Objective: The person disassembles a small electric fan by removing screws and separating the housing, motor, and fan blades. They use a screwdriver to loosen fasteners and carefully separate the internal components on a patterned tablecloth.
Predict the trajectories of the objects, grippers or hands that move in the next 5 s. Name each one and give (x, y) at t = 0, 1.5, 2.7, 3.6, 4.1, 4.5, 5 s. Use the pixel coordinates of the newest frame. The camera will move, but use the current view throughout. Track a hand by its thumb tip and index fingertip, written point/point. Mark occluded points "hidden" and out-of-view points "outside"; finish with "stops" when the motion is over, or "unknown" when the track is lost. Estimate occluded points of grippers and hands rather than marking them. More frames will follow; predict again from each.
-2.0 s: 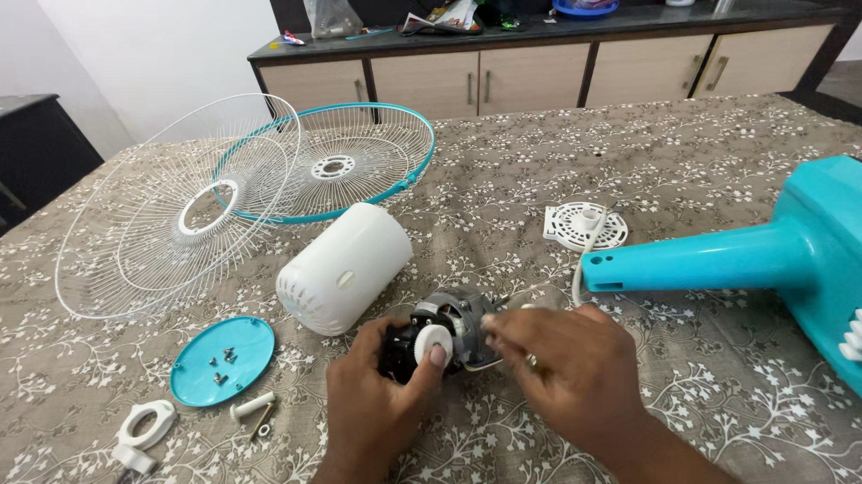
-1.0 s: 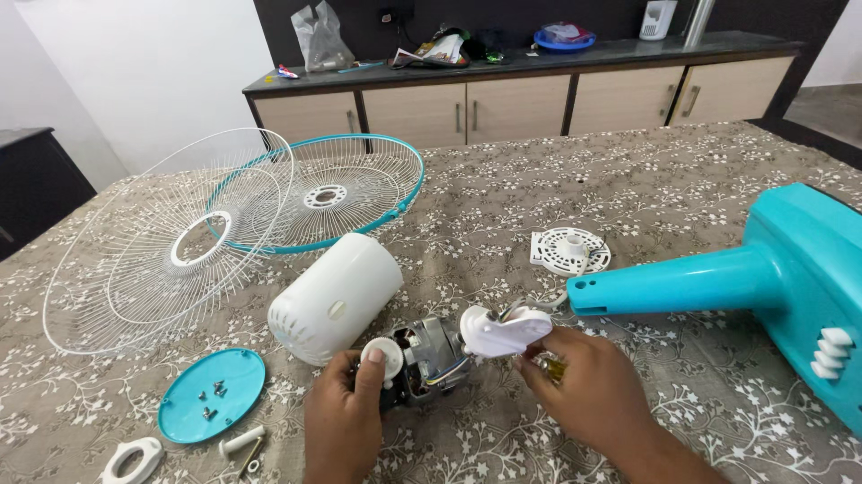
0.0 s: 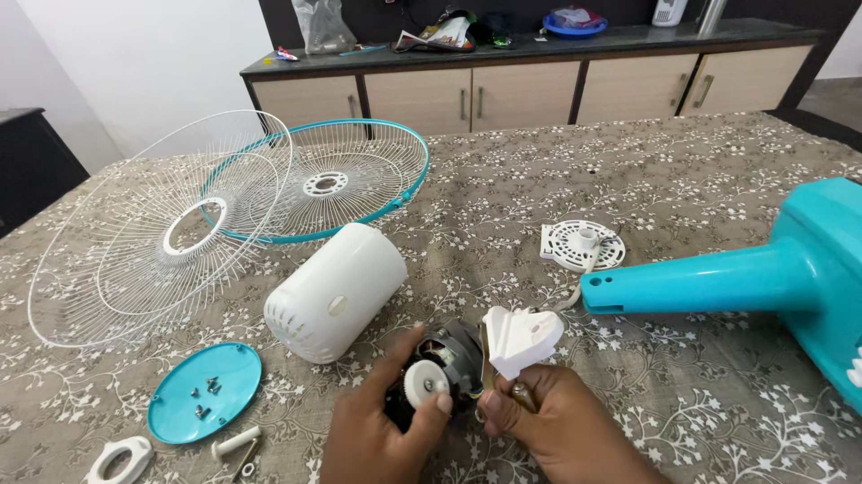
grey fan motor with white gear: (439, 372) (441, 384) (433, 374) (432, 374) (436, 379) (447, 382) (461, 385)
white neck bracket with metal link: (520, 339) (522, 345) (516, 361) (519, 357) (535, 369) (551, 358) (568, 348)
yellow-handled screwdriver: (524, 397) (512, 398) (522, 461) (522, 455) (545, 352) (517, 357) (573, 367)
left hand: (441, 398)/(418, 323) (456, 420)/(429, 344) (415, 409)/(418, 340) (438, 404)/(414, 334) (440, 423)/(424, 345) (477, 457)/(430, 351) (481, 446)/(431, 340)
right hand: (488, 396)/(489, 403) (477, 390)/(486, 373) (460, 386)/(476, 343) (471, 375)/(478, 349) (476, 387)/(523, 335) (499, 363)/(509, 356) (516, 352)/(593, 318)

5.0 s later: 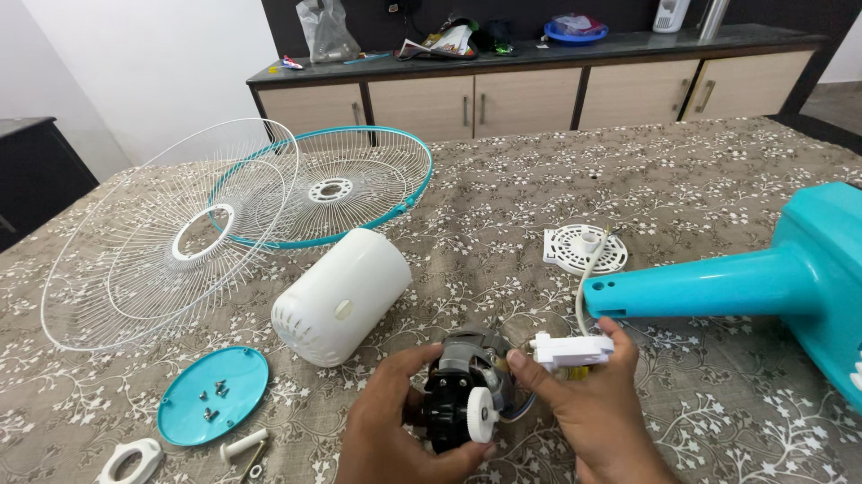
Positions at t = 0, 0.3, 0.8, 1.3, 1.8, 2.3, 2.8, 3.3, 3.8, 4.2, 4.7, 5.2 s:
grey fan motor with white gear: (465, 387) (462, 383) (479, 391) (462, 383) (458, 386) (462, 391) (472, 399) (480, 408) (487, 437) (489, 443) (472, 426) (479, 433)
white neck bracket with metal link: (571, 351) (563, 348) (565, 439) (532, 448) (526, 448) (551, 451) (560, 452) (574, 456) (594, 462) (597, 472) (589, 475) (595, 479)
yellow-handled screwdriver: (576, 370) (586, 332) (617, 369) (541, 416) (519, 430) (579, 356) (590, 362) (584, 365) (572, 361) (572, 363) (560, 373) (563, 372)
left hand: (485, 448)/(435, 343) (468, 440)/(430, 343) (465, 450)/(466, 370) (447, 451)/(414, 325) (485, 473)/(423, 334) (475, 461)/(426, 347) (466, 454)/(434, 371) (461, 465)/(449, 388) (475, 462)/(477, 353) (488, 483)/(495, 388) outside/(419, 325) outside/(413, 323)
right hand: (519, 355)/(596, 321) (509, 359)/(583, 295) (628, 410)/(581, 347) (508, 478)/(512, 413) (535, 483)/(517, 414) (539, 371)/(536, 368) (557, 339)/(554, 356) (554, 357)/(534, 353) (540, 358)/(527, 362) (539, 362)/(535, 369) (518, 388)/(522, 375) (530, 397)/(523, 373)

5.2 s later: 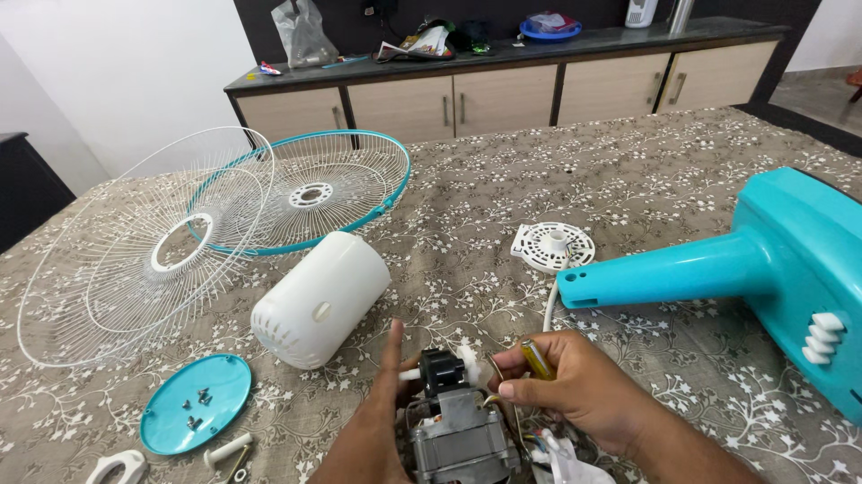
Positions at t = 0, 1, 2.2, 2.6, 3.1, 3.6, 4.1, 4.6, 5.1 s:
yellow-handled screwdriver: (536, 362) (530, 362) (521, 368) (521, 370) (533, 365) (553, 388) (557, 402) (532, 362) (531, 371)
left hand: (463, 479)/(390, 322) outside/(430, 347) outside/(429, 347) outside/(425, 350) outside/(428, 349) (455, 479)/(423, 348) outside/(425, 347) stops
right hand: (504, 388)/(499, 365) (493, 385)/(486, 345) (493, 386)/(480, 365) (492, 399)/(477, 369) (499, 389)/(486, 355) (529, 442)/(520, 417) (533, 447)/(519, 431) (498, 383)/(489, 365) (496, 387)/(486, 375)

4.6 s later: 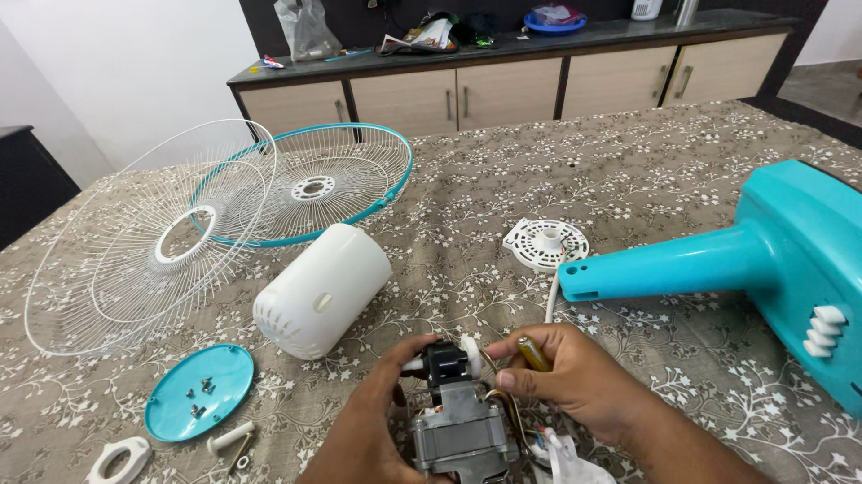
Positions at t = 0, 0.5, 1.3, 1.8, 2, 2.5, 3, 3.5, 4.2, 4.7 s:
grey fan motor with white gear: (458, 417) (457, 419) (456, 409) (458, 413) (456, 412) (454, 418) (451, 420) (451, 412) (410, 355) (449, 354)
white neck bracket with metal link: (572, 461) (570, 461) (565, 455) (568, 459) (565, 457) (558, 456) (558, 454) (547, 435) (444, 298) (444, 298)
yellow-handled screwdriver: (533, 355) (532, 364) (549, 338) (526, 370) (532, 357) (521, 367) (525, 365) (535, 376) (554, 336) (523, 360)
left hand: (459, 482)/(430, 340) (463, 480)/(430, 343) (455, 463)/(417, 337) (416, 380)/(421, 366) (411, 371)/(424, 367) (420, 378)/(418, 376) (414, 374)/(407, 374) (443, 472)/(403, 319) (449, 386)/(341, 330) (440, 404)/(393, 318)
right hand: (499, 376)/(491, 358) (497, 379)/(487, 368) (505, 339)/(515, 331) (494, 382)/(483, 369) (501, 379)/(496, 367) (493, 384)/(484, 372) (489, 379)/(491, 372) (544, 450)/(501, 377) (508, 342)/(531, 345) (480, 387)/(509, 365)

